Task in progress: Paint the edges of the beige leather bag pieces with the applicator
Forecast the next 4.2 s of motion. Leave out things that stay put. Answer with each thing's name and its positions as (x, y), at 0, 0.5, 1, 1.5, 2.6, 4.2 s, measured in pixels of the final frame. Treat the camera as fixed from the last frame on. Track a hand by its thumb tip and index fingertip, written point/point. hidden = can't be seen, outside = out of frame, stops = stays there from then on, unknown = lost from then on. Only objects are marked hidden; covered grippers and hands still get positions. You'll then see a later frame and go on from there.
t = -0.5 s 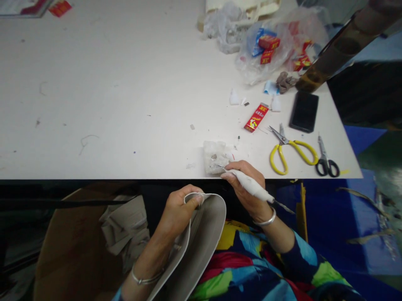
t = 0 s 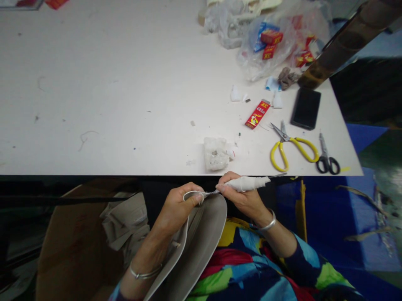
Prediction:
beige leather bag: (193, 242) (193, 245) (190, 251) (192, 270) (196, 289) (182, 274)
white wrapped applicator: (246, 183) (236, 179) (247, 225) (232, 226) (249, 243) (250, 238)
left hand: (203, 196)/(204, 197) (202, 195)/(201, 197) (198, 196)/(196, 198) (198, 207)/(202, 210) (214, 225)/(210, 224) (193, 213)/(189, 211)
right hand: (216, 185)/(218, 189) (210, 182)/(212, 186) (217, 221)/(205, 203) (199, 218)/(203, 211) (220, 224)/(222, 225) (224, 224)/(225, 222)

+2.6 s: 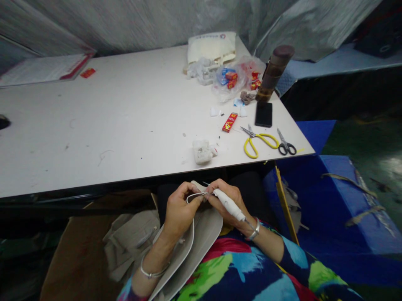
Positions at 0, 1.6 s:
beige leather bag: (192, 241) (181, 237)
left hand: (203, 196)/(199, 196) (185, 185)/(183, 187)

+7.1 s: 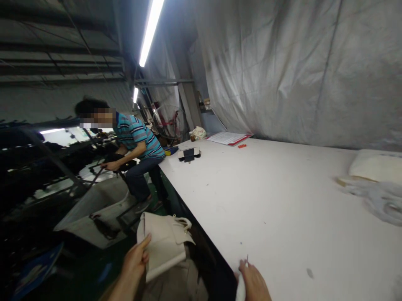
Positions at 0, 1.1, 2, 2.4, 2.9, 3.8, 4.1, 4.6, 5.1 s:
beige leather bag: (163, 242) outside outside outside outside outside outside outside outside
left hand: (156, 224)/(144, 242) outside outside outside outside outside outside outside outside

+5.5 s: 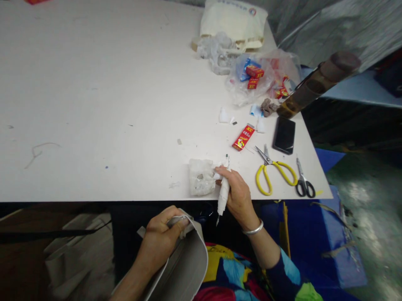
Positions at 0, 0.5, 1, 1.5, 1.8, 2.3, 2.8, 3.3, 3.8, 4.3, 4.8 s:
beige leather bag: (183, 263) (185, 263) (184, 259) (186, 255) (185, 254) (184, 255) (184, 256) (185, 259) (185, 265) (187, 269) (186, 278)
white wrapped applicator: (224, 195) (231, 214) (229, 215) (228, 216) (227, 215) (228, 213) (230, 189) (226, 186) (247, 194) (254, 209) (247, 204)
small white glue bottle: (218, 174) (217, 191) (216, 191) (215, 191) (214, 190) (214, 190) (218, 169) stops
left hand: (187, 218)/(184, 226) (188, 217)/(186, 226) (189, 217)/(186, 226) (188, 216)/(185, 227) (188, 216)/(184, 227) (187, 216)/(184, 227) (187, 216)/(185, 226) (188, 218)/(187, 227) (190, 222)/(190, 227) (195, 226)/(194, 226) (197, 229)/(196, 231)
right hand: (223, 182)/(216, 171) (220, 198)/(219, 190) (225, 197)/(218, 193) (225, 195)/(217, 193) (228, 194)/(217, 194) (225, 194)/(217, 193) (223, 176)/(220, 170) (224, 172)/(216, 167) (232, 177)/(229, 164) (222, 196)/(224, 195) (219, 195)/(220, 192)

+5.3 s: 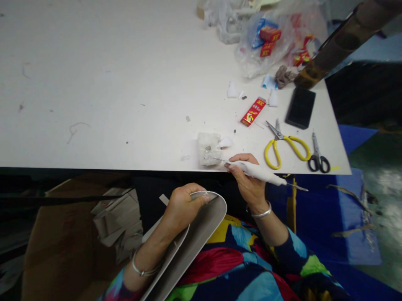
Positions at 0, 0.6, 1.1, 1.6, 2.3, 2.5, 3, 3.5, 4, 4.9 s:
beige leather bag: (190, 241) (191, 242) (198, 226) (194, 225) (189, 236) (190, 238) (191, 241) (193, 237) (189, 239) (184, 249)
white wrapped applicator: (259, 172) (240, 177) (237, 181) (257, 176) (250, 174) (262, 176) (237, 175) (225, 178) (254, 199) (259, 196)
left hand: (209, 196)/(209, 197) (213, 199)/(213, 202) (209, 199)/(207, 205) (202, 190)/(201, 195) (202, 193)/(201, 193) (203, 194)/(203, 194) (206, 198)/(207, 199) (205, 201)/(205, 201) (201, 197)/(199, 198) (199, 198)/(198, 198)
right hand: (228, 165)/(228, 164) (217, 185)/(220, 189) (213, 185)/(217, 193) (229, 162)/(229, 165) (223, 163)/(224, 163) (226, 166)/(227, 167) (211, 182)/(215, 187) (204, 183)/(210, 192) (220, 193)/(221, 200) (225, 186)/(225, 190)

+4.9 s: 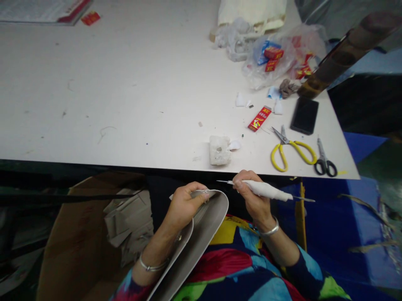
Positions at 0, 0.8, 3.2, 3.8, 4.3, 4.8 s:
beige leather bag: (196, 239) (131, 232) outside (155, 273) (124, 237) (206, 221)
white wrapped applicator: (266, 191) (254, 228) (215, 271) (209, 221) (263, 193) (264, 175)
left hand: (211, 194)/(209, 194) (63, 214)/(50, 214) unknown
right hand: (235, 181)/(234, 186) (221, 207)/(223, 201) (175, 272)/(190, 269) (188, 202)/(192, 200) (238, 179)/(230, 171) (237, 163)/(239, 163)

